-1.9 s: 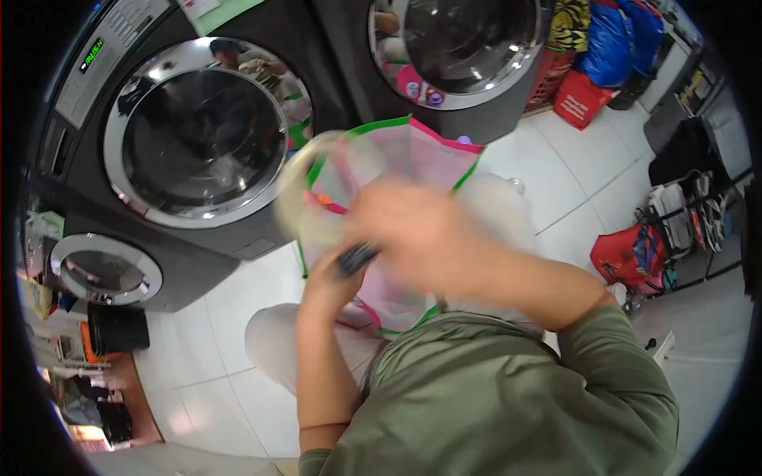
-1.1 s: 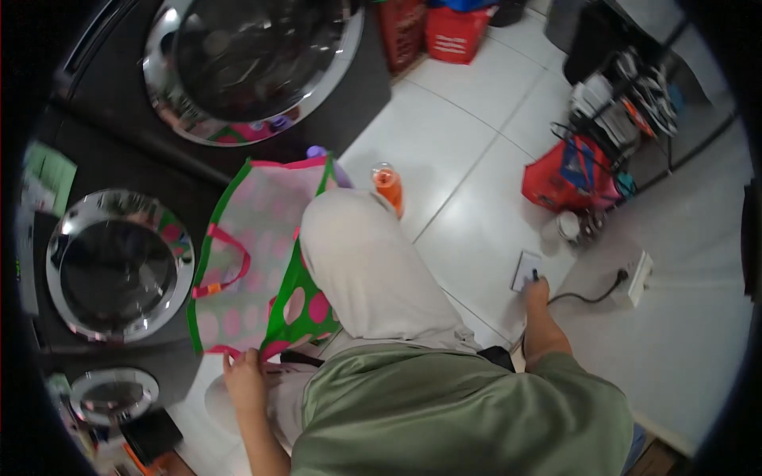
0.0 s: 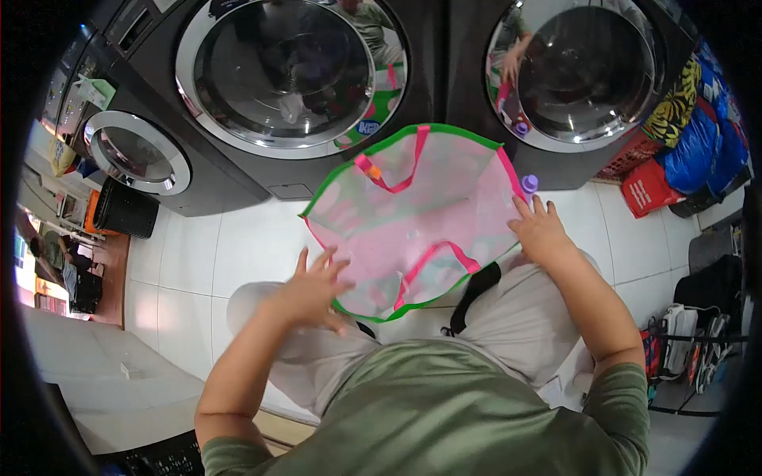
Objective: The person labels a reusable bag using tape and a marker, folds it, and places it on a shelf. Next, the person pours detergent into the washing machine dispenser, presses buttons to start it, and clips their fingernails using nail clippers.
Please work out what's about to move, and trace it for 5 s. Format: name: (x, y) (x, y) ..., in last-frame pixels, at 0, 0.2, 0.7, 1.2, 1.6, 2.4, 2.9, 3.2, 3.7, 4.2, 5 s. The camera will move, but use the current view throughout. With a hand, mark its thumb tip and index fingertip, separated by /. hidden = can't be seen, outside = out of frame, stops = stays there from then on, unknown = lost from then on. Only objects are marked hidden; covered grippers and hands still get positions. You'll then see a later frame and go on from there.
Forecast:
green and pink polka-dot reusable bag: (411, 220) (402, 230) (291, 237) (280, 249) (282, 274) (285, 278) (278, 274) (280, 277) (295, 267) (302, 269) (274, 274)
left hand: (344, 307)/(348, 287) (312, 294)/(310, 290) (194, 305)/(185, 305) (165, 278)/(163, 280) (224, 319)/(240, 316) (255, 354)/(257, 356) (227, 318)/(240, 316) (241, 322)/(234, 318) (270, 336)/(271, 338) (329, 302)/(319, 286) (280, 307)/(287, 312)
right hand: (525, 244)/(517, 220) (509, 219)/(507, 211) (392, 189)/(396, 182) (306, 142)/(304, 116) (332, 259)/(344, 258) (350, 245)/(355, 247) (307, 229)/(312, 233) (302, 238)/(300, 226) (343, 227)/(345, 228) (356, 236)/(366, 221) (283, 292)/(274, 268)

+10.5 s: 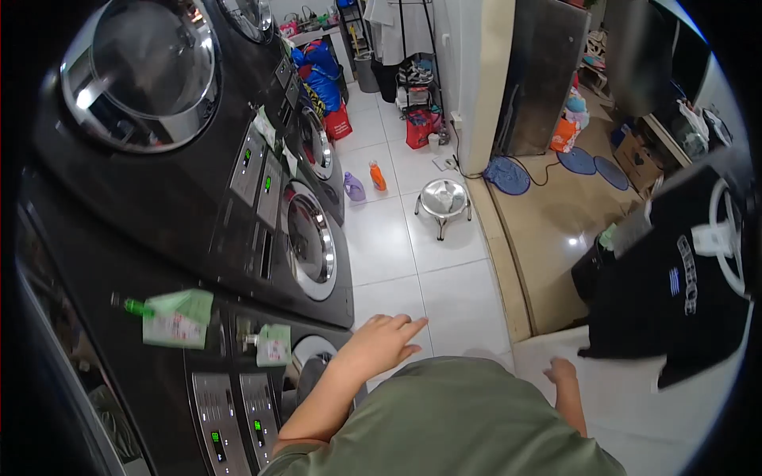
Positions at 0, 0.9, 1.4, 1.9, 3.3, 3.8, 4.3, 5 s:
purple fabric softener bottle: (354, 187) (354, 187) (354, 187) (355, 184) (400, 70) hidden hidden hidden
orange Tide detergent bottle: (377, 177) (377, 177) (377, 177) (374, 175) (406, 95) (356, 73) (315, 110) (290, 140)
clear detergent bottle cap: (374, 165) (374, 165) (374, 165) (374, 176) (404, 92) (343, 60) (319, 101) (271, 218)
left hand: (417, 347)/(423, 320) (345, 170)/(341, 172) (344, 187)/(338, 183) (350, 186)/(348, 184) (394, 78)/(397, 76) (346, 54)/(338, 54) (304, 94)/(299, 82) (266, 224)/(262, 216)
right hand: (544, 372)/(553, 364) (394, 131)/(396, 133) (377, 141)/(378, 142) (373, 177)/(376, 175) (400, 94)/(406, 97) (347, 77)/(347, 76) (318, 112)/(311, 112) (300, 135)/(289, 136)

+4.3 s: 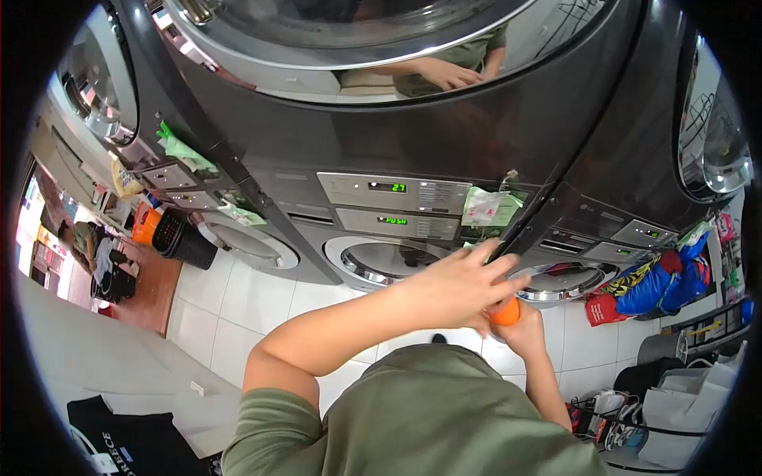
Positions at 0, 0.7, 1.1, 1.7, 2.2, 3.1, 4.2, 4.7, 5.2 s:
orange Tide detergent bottle: (506, 313) (419, 267) (366, 266) (303, 249) (301, 240) (299, 238) (302, 243) (300, 242) (297, 239)
clear detergent bottle cap: (522, 324) (297, 233) (292, 222) (265, 288) (269, 299) (268, 298) (261, 300) stops
washer detergent dispenser drawer: (310, 217) (310, 217) (313, 215) (290, 242) (293, 251) (291, 251) stops
left hand: (483, 306)/(522, 295) (282, 229)/(297, 223) (282, 217)/(291, 213) (266, 276)/(273, 279) (268, 284)/(277, 289) (267, 284)/(280, 289) (259, 283)/(274, 288) stops
right hand: (484, 321)/(502, 306) (405, 288)/(427, 264) (344, 276)/(372, 248) (285, 255)/(286, 206) (283, 246)/(281, 213) (282, 245)/(283, 216) (283, 249)/(285, 224) (279, 248)/(282, 222) (274, 239)/(277, 206)

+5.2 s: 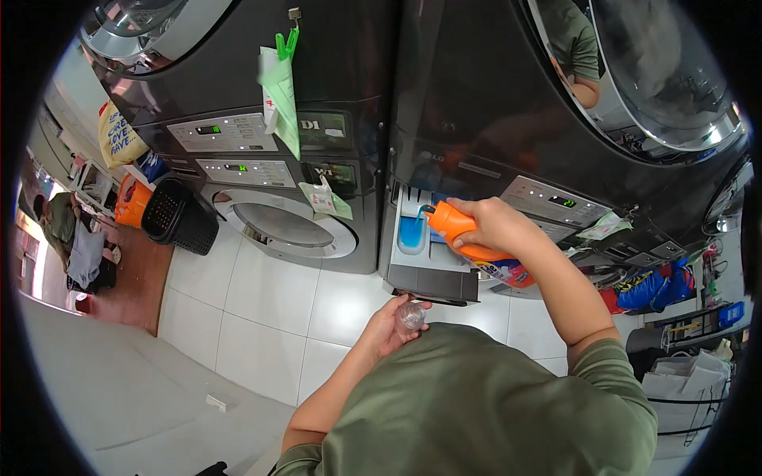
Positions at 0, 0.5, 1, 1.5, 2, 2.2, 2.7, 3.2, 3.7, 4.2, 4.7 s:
orange Tide detergent bottle: (480, 244) (481, 240) (470, 246) (477, 238) (492, 207) (500, 201) (583, 252) (566, 289) (560, 300) (561, 308) (549, 305)
clear detergent bottle cap: (410, 317) (413, 319) (416, 319) (420, 316) (424, 310) (425, 309) (438, 233) (467, 238) (573, 273) (563, 293) (555, 289)
washer detergent dispenser drawer: (433, 250) (434, 251) (434, 252) (433, 253) (431, 252) (433, 255) (436, 209) stops
left hand: (406, 295)/(419, 299) (410, 295)/(419, 297) (413, 295)/(421, 299) (414, 291)/(426, 300) (418, 287)/(429, 295) (417, 284)/(429, 294) (427, 204)/(440, 218) (455, 211)/(466, 221) (587, 286)/(576, 258) (549, 295)/(581, 279) (554, 312)/(560, 273)
right hand: (461, 245)/(453, 202) (463, 241)/(457, 194) (463, 255)/(452, 216) (459, 242)/(454, 194) (488, 211)/(505, 157) (501, 207)/(532, 154) (585, 258)/(615, 224) (558, 295)/(581, 266) (544, 312)/(567, 276) (546, 325)/(569, 290) (534, 323)/(561, 287)

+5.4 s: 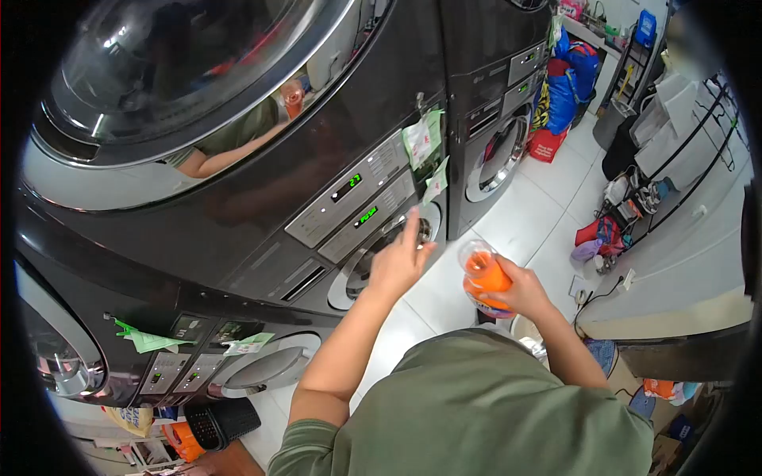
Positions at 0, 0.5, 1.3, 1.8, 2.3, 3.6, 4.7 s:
orange Tide detergent bottle: (488, 283) (584, 258) (589, 226) (584, 215) (625, 203) (615, 238) (614, 266)
clear detergent bottle cap: (475, 256) (576, 241) (580, 214) (578, 201) (619, 195) (615, 237) (616, 265)
left hand: (429, 251)/(412, 211) (403, 234)/(385, 201) (412, 244)/(390, 211) (413, 236)/(385, 213) (527, 207)/(520, 199) (564, 229)/(567, 225) (607, 234)/(604, 235)
right hand: (483, 298)/(488, 258) (564, 280)/(571, 249) (575, 253)/(577, 223) (569, 245)/(578, 218) (588, 247)/(598, 228) (585, 251)/(590, 257) (447, 322)/(436, 322)

